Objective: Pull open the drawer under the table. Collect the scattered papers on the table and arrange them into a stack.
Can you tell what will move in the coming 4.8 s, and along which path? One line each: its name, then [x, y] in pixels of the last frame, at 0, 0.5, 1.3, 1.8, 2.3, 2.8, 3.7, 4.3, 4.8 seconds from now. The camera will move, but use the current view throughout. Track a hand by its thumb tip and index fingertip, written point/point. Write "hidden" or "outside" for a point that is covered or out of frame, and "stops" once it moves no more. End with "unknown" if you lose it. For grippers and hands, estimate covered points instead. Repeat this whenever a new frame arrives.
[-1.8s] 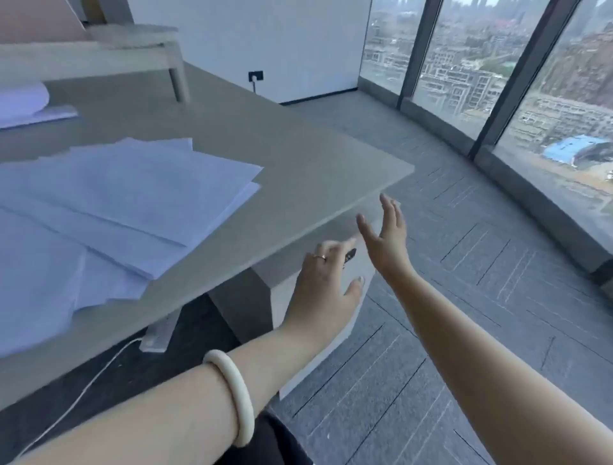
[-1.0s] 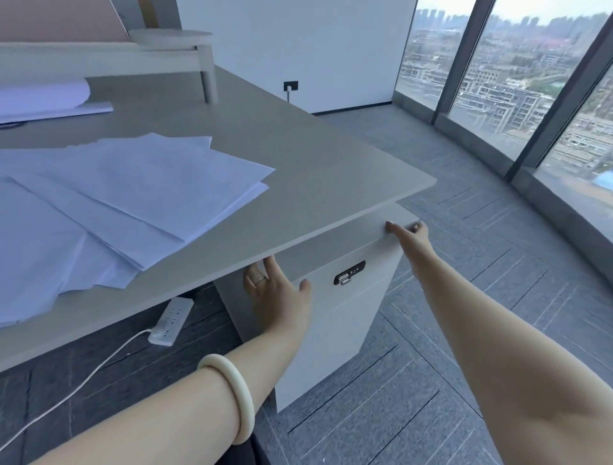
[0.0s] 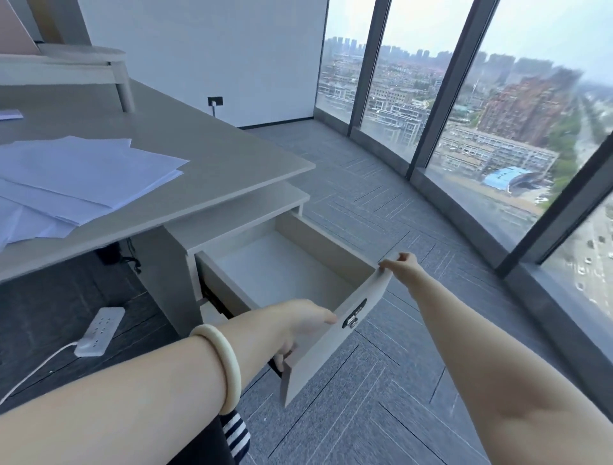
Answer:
drawer with combination lock: [297, 283] [313, 302] [275, 295] hidden hidden hidden hidden hidden hidden
thin stack of white papers: [81, 173] [81, 173] [81, 173] [81, 173] outside outside outside outside outside
left hand: [335, 317]/[319, 318] [376, 339]/[364, 362] [130, 201]/[117, 165] outside outside outside outside outside outside
right hand: [379, 263]/[400, 256] [408, 282]/[428, 274] [208, 221]/[211, 179] outside/[25, 152] outside outside outside outside outside

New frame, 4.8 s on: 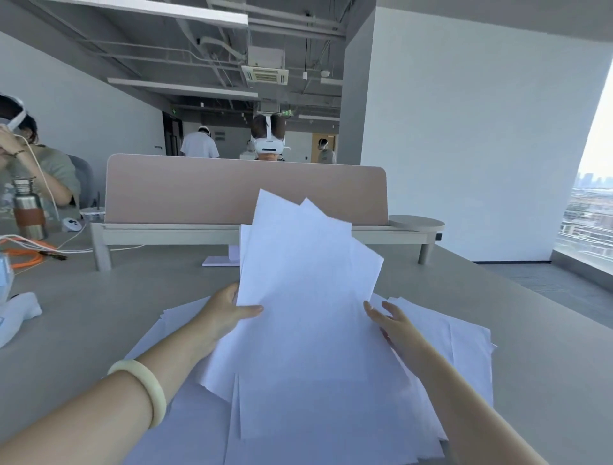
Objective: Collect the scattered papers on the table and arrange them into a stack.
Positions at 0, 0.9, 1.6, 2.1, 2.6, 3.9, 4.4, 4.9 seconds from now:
thin stack of white papers: [306, 321] [307, 211] [304, 228] [301, 263] [295, 291] [319, 364] [336, 355] [344, 316]
left hand: [265, 310]/[267, 289] [264, 218]/[258, 198] [263, 235]/[251, 216] [277, 282]/[271, 269] [263, 280]/[263, 268] [268, 341]/[266, 331] [294, 331]/[294, 319] [302, 309]/[263, 278]
right hand: [361, 303]/[375, 300] [347, 206]/[342, 198] [354, 216]/[349, 215] [329, 268]/[330, 261] [331, 277]/[327, 276] [374, 320]/[398, 314] [366, 337]/[364, 337] [377, 300]/[371, 286]

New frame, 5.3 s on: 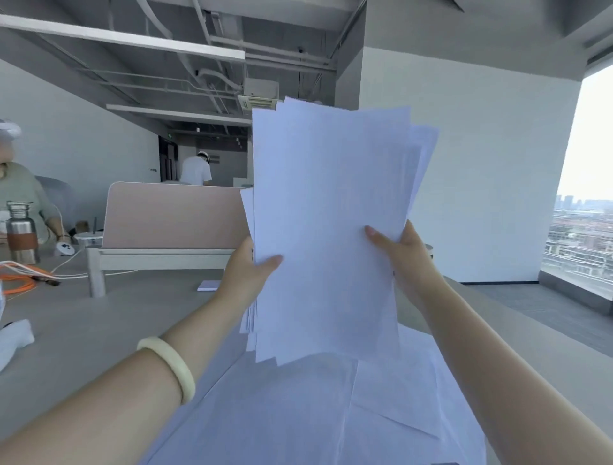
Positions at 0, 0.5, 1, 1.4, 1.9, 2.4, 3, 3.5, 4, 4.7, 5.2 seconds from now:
thin stack of white papers: [328, 230] [307, 281] [309, 288] [305, 281] [320, 357] [321, 372] [276, 380] [267, 377] [281, 377] [237, 336] [265, 373]
left hand: [280, 252]/[275, 235] [270, 267]/[262, 251] [264, 273]/[256, 263] [256, 284]/[259, 281] [234, 353]/[228, 349] [250, 376]/[243, 351] [238, 360]/[236, 348] [226, 367]/[226, 359] [226, 364]/[230, 354] [194, 342]/[191, 331] [213, 366]/[218, 354]
right hand: [366, 228]/[368, 210] [343, 251]/[346, 240] [355, 258]/[357, 253] [347, 279]/[340, 274] [358, 352]/[349, 348] [361, 372]/[350, 367] [361, 334]/[375, 331] [376, 362]/[400, 341] [369, 372]/[380, 365] [395, 360]/[407, 359] [378, 369]/[376, 370]

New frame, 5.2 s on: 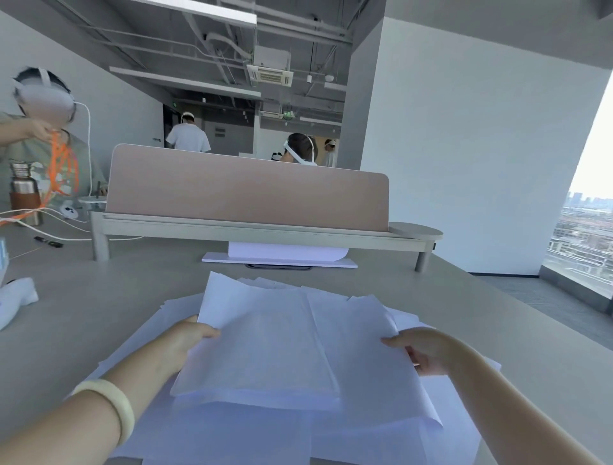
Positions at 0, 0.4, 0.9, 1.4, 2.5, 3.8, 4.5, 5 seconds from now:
thin stack of white papers: [268, 345] [289, 352] [300, 334] [329, 260] [309, 233] [187, 297] [90, 378] [120, 350]
left hand: [217, 335]/[222, 323] [237, 335]/[239, 323] [248, 338]/[250, 326] [252, 331]/[253, 317] [283, 237]/[269, 210] [157, 295]/[154, 274] [47, 368]/[55, 342] [214, 339]/[205, 301]
right hand: [382, 349]/[379, 349] [359, 351]/[354, 336] [412, 213]/[400, 198] [393, 160]/[391, 150] [348, 228]/[356, 214] [243, 298]/[234, 292] [232, 353]/[225, 338] [308, 327]/[306, 310]

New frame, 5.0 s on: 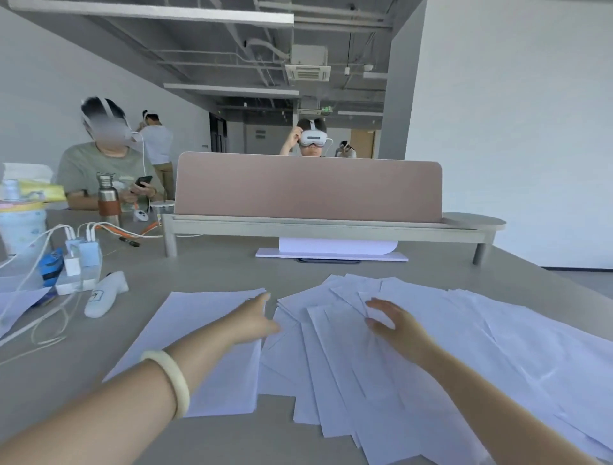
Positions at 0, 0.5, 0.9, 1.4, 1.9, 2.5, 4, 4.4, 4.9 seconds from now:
thick stack of white papers: [393, 369] [433, 371] [433, 367] [428, 365] [444, 366] [434, 282] [488, 207] [518, 210] [491, 203]
left hand: [279, 327]/[268, 292] [339, 319]/[310, 302] [350, 339]/[337, 319] [332, 327]/[333, 302] [340, 320]/[346, 297] [331, 279]/[329, 262] [351, 250]/[342, 237] [359, 249]/[348, 229] [352, 236]/[342, 227]
right hand: [366, 319]/[363, 302] [443, 342]/[460, 327] [389, 348]/[403, 324] [421, 338]/[433, 325] [416, 341]/[424, 320] [462, 321]/[475, 317] [479, 274]/[471, 264] [493, 243]/[476, 234] [486, 220]/[472, 222]

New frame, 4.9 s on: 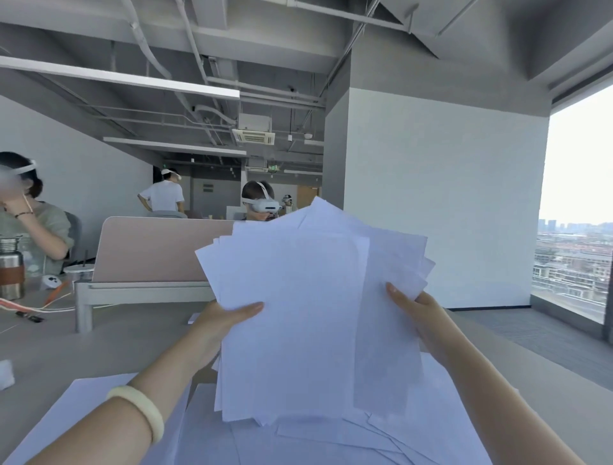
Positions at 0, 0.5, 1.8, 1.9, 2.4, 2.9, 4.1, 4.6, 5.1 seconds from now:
thick stack of white papers: [316, 314] [316, 302] [311, 335] [310, 319] [298, 340] [302, 337] [311, 344] [314, 345] [310, 348]
left hand: [270, 309]/[264, 297] [270, 312]/[268, 297] [282, 315]/[280, 297] [279, 301]/[276, 283] [267, 311]/[263, 299] [267, 317]/[264, 299] [276, 314]/[272, 305] [278, 315]/[276, 303] [282, 310]/[280, 302]
right hand: [385, 286]/[377, 287] [386, 290]/[385, 282] [346, 273]/[346, 263] [350, 254]/[351, 242] [389, 281]/[409, 261] [387, 291]/[379, 302] [396, 311]/[388, 307] [412, 267]/[419, 282] [380, 204]/[374, 212]

